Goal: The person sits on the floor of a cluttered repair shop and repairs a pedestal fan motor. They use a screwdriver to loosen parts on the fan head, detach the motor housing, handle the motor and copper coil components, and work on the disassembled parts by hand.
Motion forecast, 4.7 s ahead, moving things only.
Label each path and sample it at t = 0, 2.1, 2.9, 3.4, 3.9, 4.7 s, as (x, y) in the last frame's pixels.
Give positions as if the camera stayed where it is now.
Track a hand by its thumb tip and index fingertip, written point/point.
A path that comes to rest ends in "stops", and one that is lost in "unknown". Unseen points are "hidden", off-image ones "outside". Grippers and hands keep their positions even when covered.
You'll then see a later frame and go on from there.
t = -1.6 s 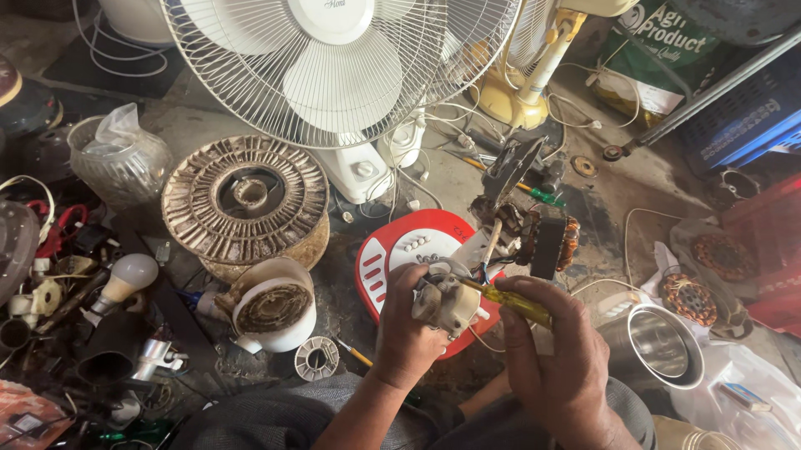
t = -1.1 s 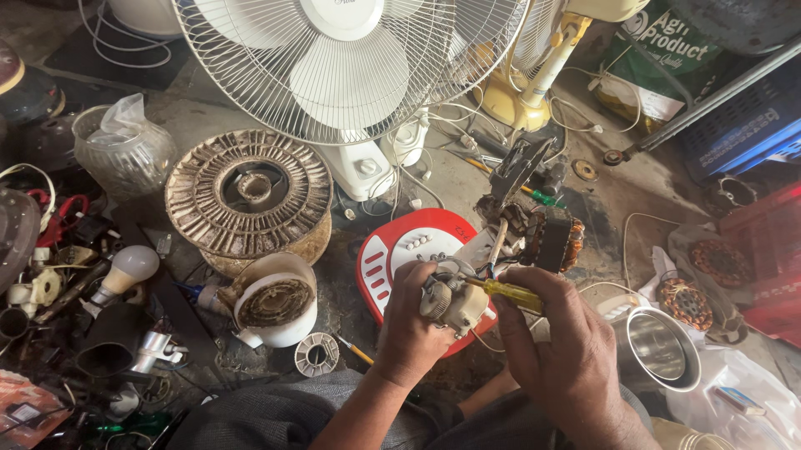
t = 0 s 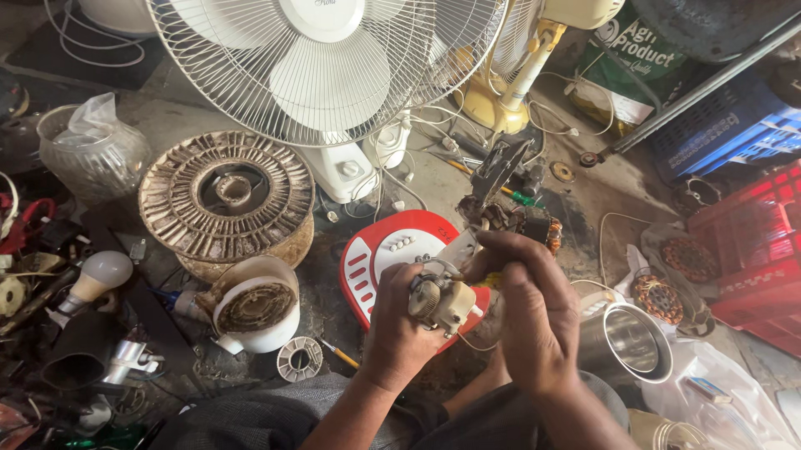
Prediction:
yellow-handled screwdriver: (491, 279) hidden (462, 271) (482, 260) (470, 268) (463, 276)
fan motor housing with beige gearbox and shaft: (442, 299) hidden (428, 292) stops
left hand: (455, 313)/(418, 264) (517, 237)/(497, 186) (449, 312)/(417, 265) (447, 305)/(413, 257) stops
right hand: (511, 276)/(486, 250) (508, 257)/(505, 251) (450, 291)/(467, 274) (464, 274)/(496, 253) (451, 287)/(487, 258) (465, 290)/(458, 261)

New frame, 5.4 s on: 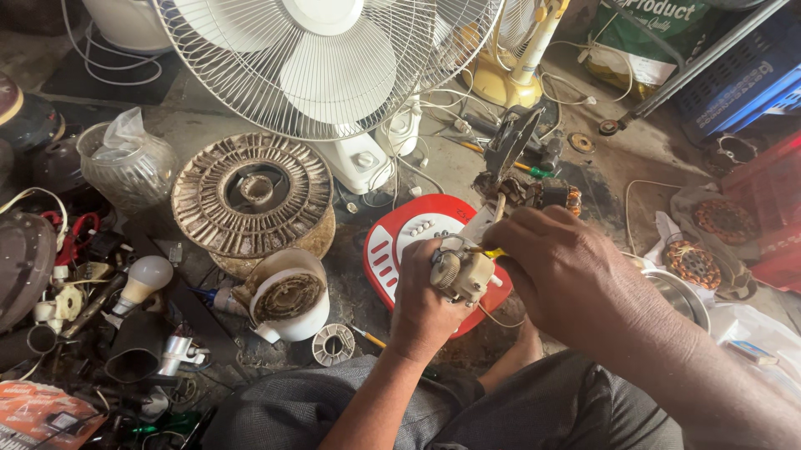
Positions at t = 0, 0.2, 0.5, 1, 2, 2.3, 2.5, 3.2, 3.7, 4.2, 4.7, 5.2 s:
fan motor housing with beige gearbox and shaft: (462, 271) (462, 272) (461, 273) (462, 271) (461, 272) (452, 274) (445, 278) (442, 276) (450, 272) (464, 271) (463, 272) (464, 278)
left hand: (480, 285)/(441, 239) (479, 285)/(441, 238) (479, 286)/(441, 238) (481, 285)/(442, 239) (479, 283)/(442, 237) (479, 286)/(455, 247) (469, 296)/(435, 243) (463, 296)/(428, 240) (479, 282)/(455, 242) (484, 281)/(448, 236) (475, 287)/(441, 240) (468, 299)/(446, 243)
right hand: (494, 266)/(490, 240) (503, 256)/(512, 229) (498, 259)/(505, 231) (497, 257)/(500, 234) (499, 266)/(489, 242) (507, 291)/(499, 262) (484, 267)/(489, 249) (483, 261)/(492, 240) (485, 282)/(498, 253) (503, 262)/(501, 238) (496, 243)/(483, 228) (482, 267)/(474, 255)

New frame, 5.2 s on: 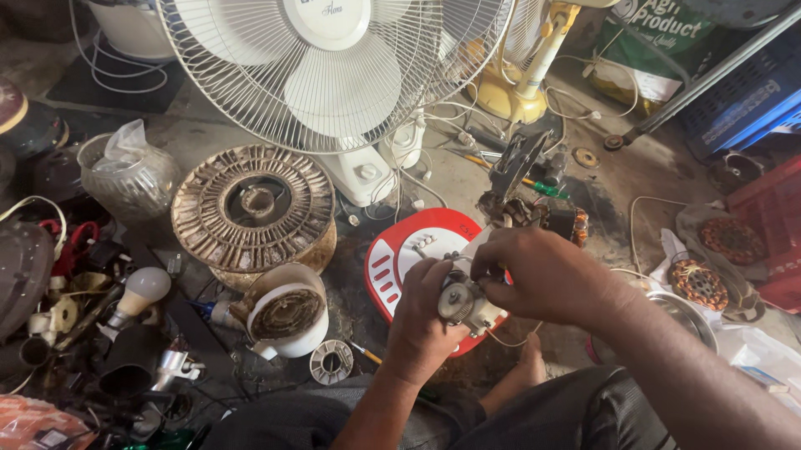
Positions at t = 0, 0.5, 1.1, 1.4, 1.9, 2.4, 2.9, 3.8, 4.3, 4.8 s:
yellow-handled screwdriver: (501, 265) (499, 261) (580, 328) (561, 395) (511, 382) (504, 364) (503, 353) (526, 375) hidden hidden
fan motor housing with beige gearbox and shaft: (467, 299) (477, 304) (467, 296) (463, 303) (471, 317) (471, 329) (469, 322) (462, 291) (474, 312) (481, 315)
left hand: (471, 319)/(449, 263) (480, 323)/(456, 262) (473, 318)/(448, 262) (476, 317)/(442, 269) (459, 311)/(456, 284) (458, 310)/(461, 289) (458, 302)/(453, 274) (428, 263)/(444, 260) (438, 271)/(463, 279) (435, 276)/(464, 280)
right hand: (486, 288)/(478, 275) (481, 285)/(466, 278) (546, 256)/(535, 247) (544, 320)/(534, 311) (520, 323)/(491, 332) (517, 312)/(468, 314) (503, 323)/(463, 303) (496, 304)/(488, 275) (507, 344)/(507, 345) (467, 353)/(464, 342)

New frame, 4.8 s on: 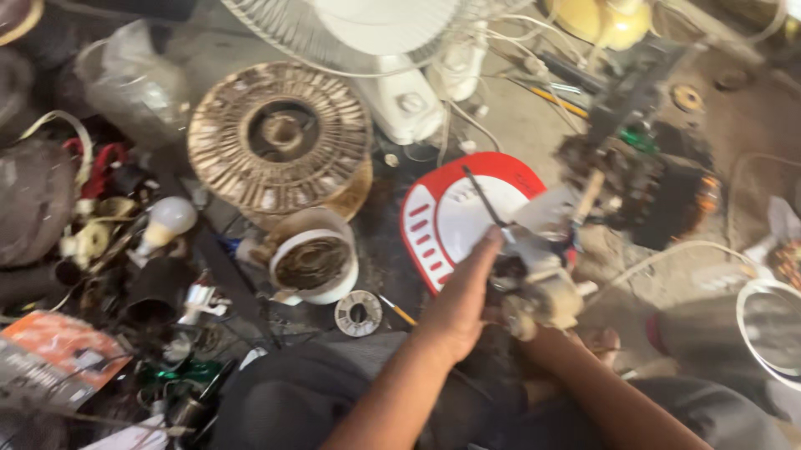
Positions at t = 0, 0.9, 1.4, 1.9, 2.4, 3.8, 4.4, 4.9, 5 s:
yellow-handled screwdriver: hidden hidden hidden (508, 378) (651, 370) (609, 363) (594, 366) (586, 350) (601, 360)
fan motor housing with beige gearbox and shaft: (538, 289) (569, 295) (572, 295) (546, 288) (530, 271) (539, 277) (535, 273) stops
left hand: (487, 237)/(520, 243) (522, 230)/(537, 284) (511, 226)/(553, 265) (501, 221)/(543, 226) (483, 215)/(550, 239) (476, 231)/(546, 239) (471, 226)/(553, 249) stops
right hand: (507, 317)/(504, 304) (380, 333)/(368, 324) (386, 336)/(368, 322) (526, 383)/(523, 361) (699, 387)/(705, 370) (599, 381)/(624, 344) (592, 403)/(594, 350) (596, 381)/(592, 321) (595, 387)/(597, 336)

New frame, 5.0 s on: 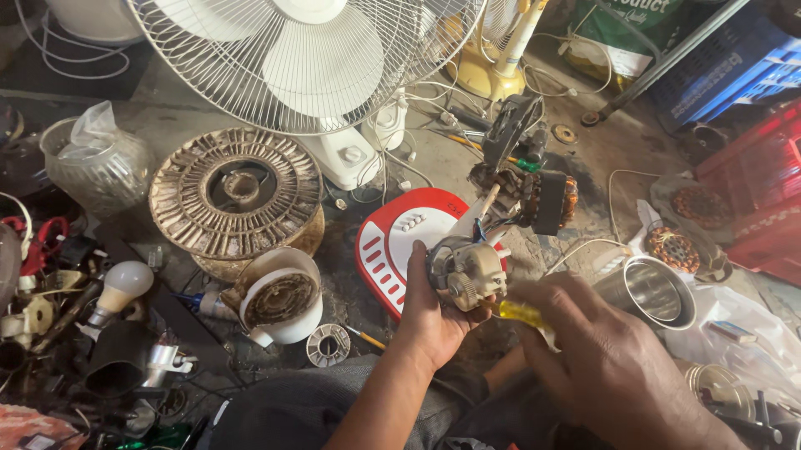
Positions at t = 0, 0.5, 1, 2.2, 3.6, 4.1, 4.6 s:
yellow-handled screwdriver: (521, 312) (515, 314) (423, 398) (544, 317) (525, 310) (532, 293) (537, 295)
right hand: (521, 334)/(515, 295) (522, 337)/(507, 288) (473, 410)/(461, 385) (548, 327)/(571, 313) (535, 335)/(536, 303) (582, 283)/(561, 262) (553, 298)/(557, 278)

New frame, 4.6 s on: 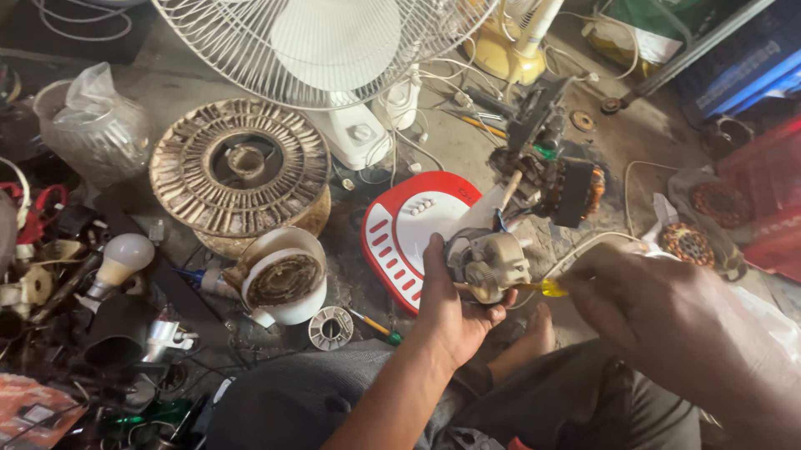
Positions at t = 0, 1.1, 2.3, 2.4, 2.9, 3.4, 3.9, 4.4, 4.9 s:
yellow-handled screwdriver: (554, 289) (553, 295) (556, 294) (569, 298) (562, 296) (556, 295) (550, 294) (545, 298) (533, 294)
left hand: (434, 237)/(496, 248) (430, 235)/(495, 246) (431, 233)/(495, 243) (430, 232)/(497, 242) (430, 233)/(492, 246) (422, 230)/(494, 239) (457, 242)/(493, 244) stops
right hand: (572, 294)/(577, 272) (558, 323)/(550, 284) (562, 318)/(552, 285) (579, 315)/(578, 277) (507, 298)/(492, 230) (579, 265)/(572, 211) (577, 301)/(582, 277) (567, 303)/(575, 281) (541, 323)/(531, 283)

